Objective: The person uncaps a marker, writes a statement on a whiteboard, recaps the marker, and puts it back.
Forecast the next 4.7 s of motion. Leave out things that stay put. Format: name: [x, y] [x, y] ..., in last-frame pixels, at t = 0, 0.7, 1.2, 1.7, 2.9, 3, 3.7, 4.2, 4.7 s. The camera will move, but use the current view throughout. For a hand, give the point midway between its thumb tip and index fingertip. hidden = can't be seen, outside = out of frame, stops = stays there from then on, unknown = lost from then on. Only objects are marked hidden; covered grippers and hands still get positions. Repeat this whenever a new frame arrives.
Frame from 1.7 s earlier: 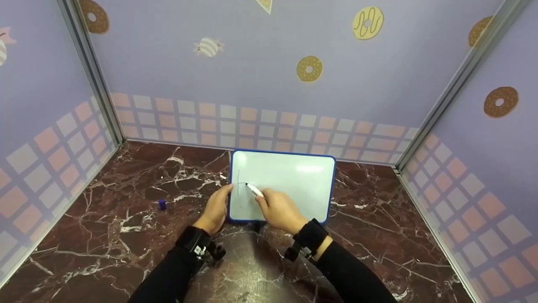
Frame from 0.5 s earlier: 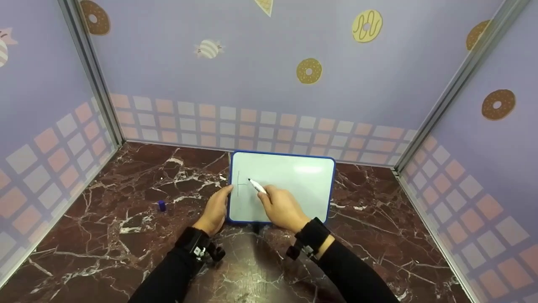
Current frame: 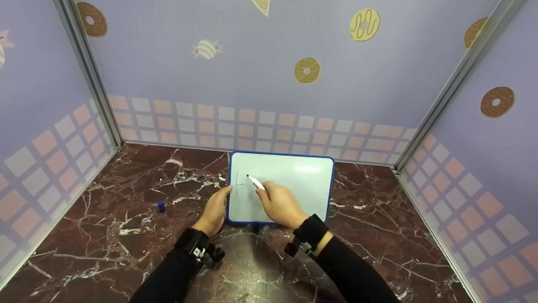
white marker: [256, 183] [257, 183] [256, 190] [256, 195] [255, 203] [255, 203] [255, 203] [260, 196] [259, 194]
right hand: [256, 187] [255, 187] [255, 194] [254, 199] [253, 207] [253, 207] [254, 208] [258, 201] [258, 200]

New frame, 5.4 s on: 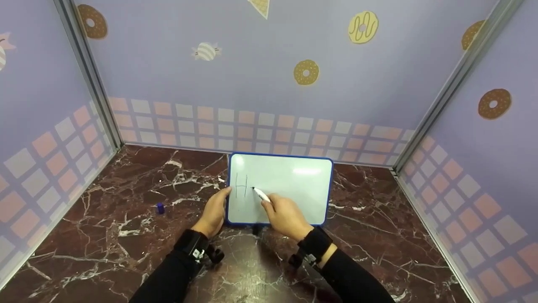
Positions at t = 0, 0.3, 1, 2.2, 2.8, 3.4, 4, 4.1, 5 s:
white marker: [262, 195] [265, 194] [261, 190] [258, 196] [261, 199] [266, 199] [267, 199] [267, 199] [272, 187]
right hand: [260, 200] [262, 197] [259, 195] [256, 201] [260, 203] [265, 205] [266, 204] [265, 203] [269, 192]

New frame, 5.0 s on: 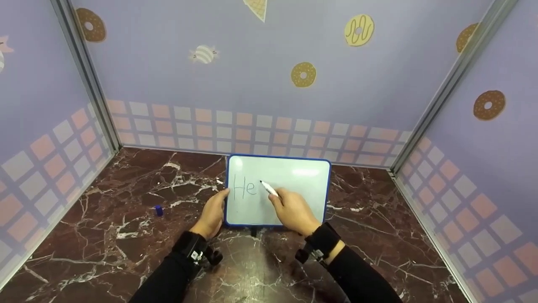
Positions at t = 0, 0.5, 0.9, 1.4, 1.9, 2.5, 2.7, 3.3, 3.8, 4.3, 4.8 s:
white marker: [270, 189] [269, 185] [269, 186] [268, 190] [268, 196] [267, 202] [268, 202] [269, 202] [274, 186] stops
right hand: [267, 193] [267, 189] [266, 190] [266, 194] [265, 199] [265, 205] [266, 206] [267, 207] [271, 190] stops

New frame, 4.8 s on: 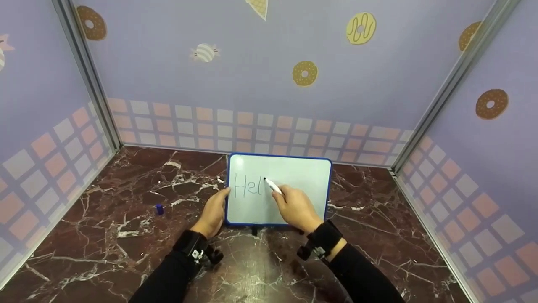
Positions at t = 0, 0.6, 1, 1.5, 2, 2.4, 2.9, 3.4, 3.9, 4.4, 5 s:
white marker: [274, 187] [273, 194] [272, 197] [273, 200] [274, 201] [275, 201] [276, 199] [278, 194] stops
right hand: [271, 191] [270, 197] [270, 202] [271, 204] [273, 205] [273, 206] [274, 204] [276, 199] stops

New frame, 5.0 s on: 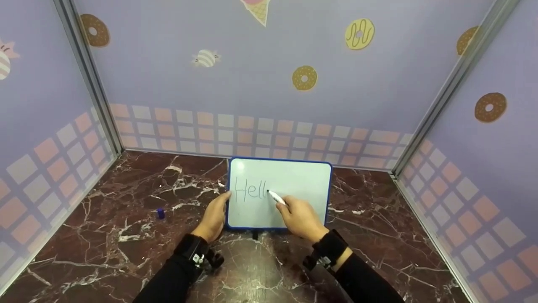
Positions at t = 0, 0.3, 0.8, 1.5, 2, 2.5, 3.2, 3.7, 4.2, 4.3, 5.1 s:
white marker: [277, 198] [278, 195] [282, 194] [282, 199] [279, 200] [278, 199] [282, 196] [287, 194] stops
right hand: [275, 203] [276, 199] [280, 198] [280, 204] [277, 204] [276, 204] [279, 200] [284, 198] stops

